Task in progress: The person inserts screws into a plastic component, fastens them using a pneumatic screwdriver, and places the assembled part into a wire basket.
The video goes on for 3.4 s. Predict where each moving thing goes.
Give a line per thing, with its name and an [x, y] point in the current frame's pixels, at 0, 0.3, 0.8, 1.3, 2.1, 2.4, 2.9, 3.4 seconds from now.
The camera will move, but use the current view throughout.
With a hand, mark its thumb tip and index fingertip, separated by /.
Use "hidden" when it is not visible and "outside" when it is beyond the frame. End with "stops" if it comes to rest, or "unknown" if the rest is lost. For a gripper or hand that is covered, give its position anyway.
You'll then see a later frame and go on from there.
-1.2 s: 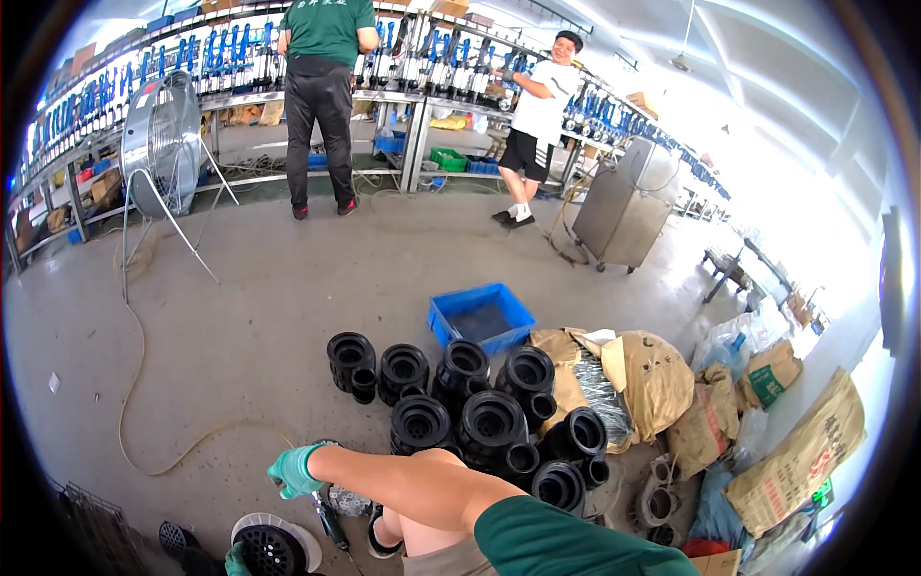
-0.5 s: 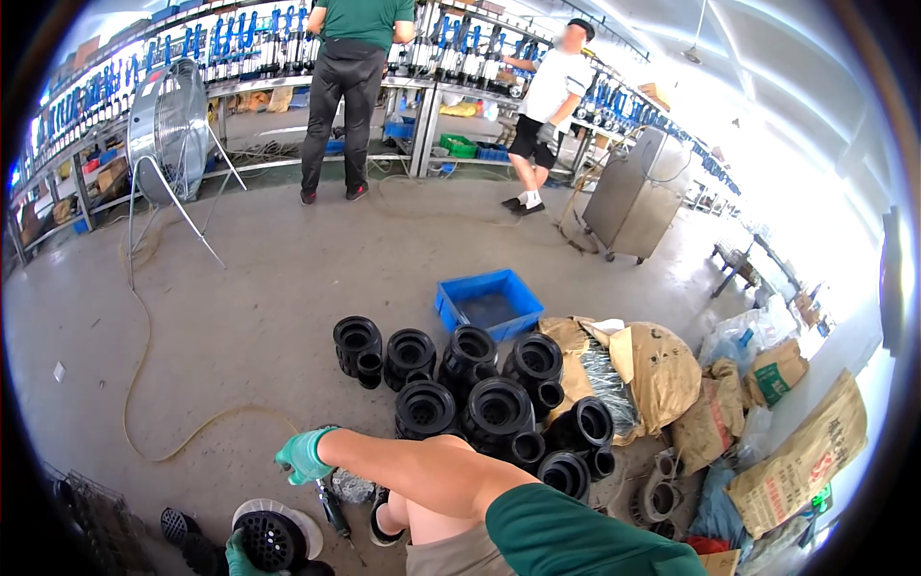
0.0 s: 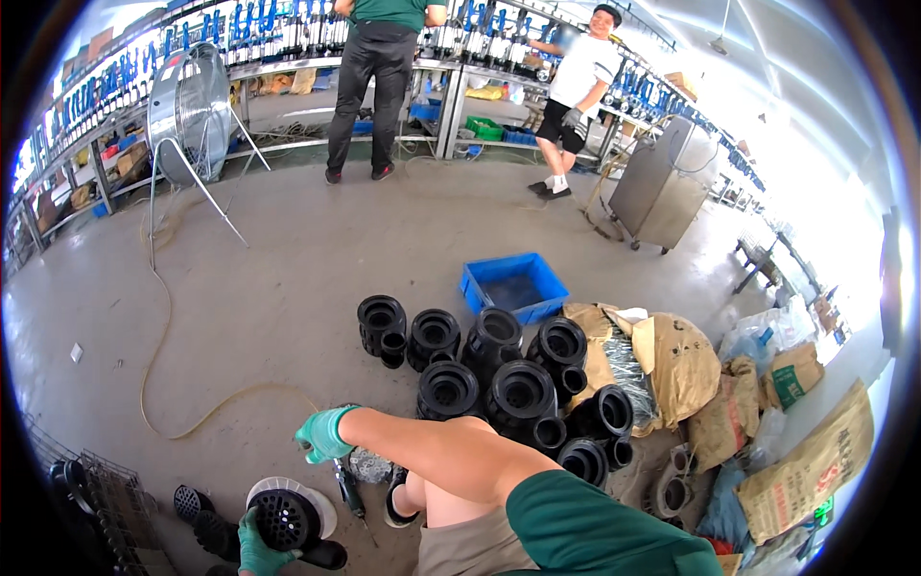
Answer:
left hand: [295, 549]/[257, 505] [296, 542]/[259, 509] [264, 522]/[258, 512] [299, 554]/[252, 508] [293, 546]/[258, 506] [290, 564]/[245, 517] [216, 518]/[189, 487] [214, 476]/[200, 458]
right hand: [312, 462]/[310, 449] [302, 464]/[329, 451] [307, 457]/[335, 456] [315, 462]/[336, 453] [317, 461]/[336, 451] [311, 467]/[323, 461] [323, 481]/[319, 474] [299, 449]/[311, 446]

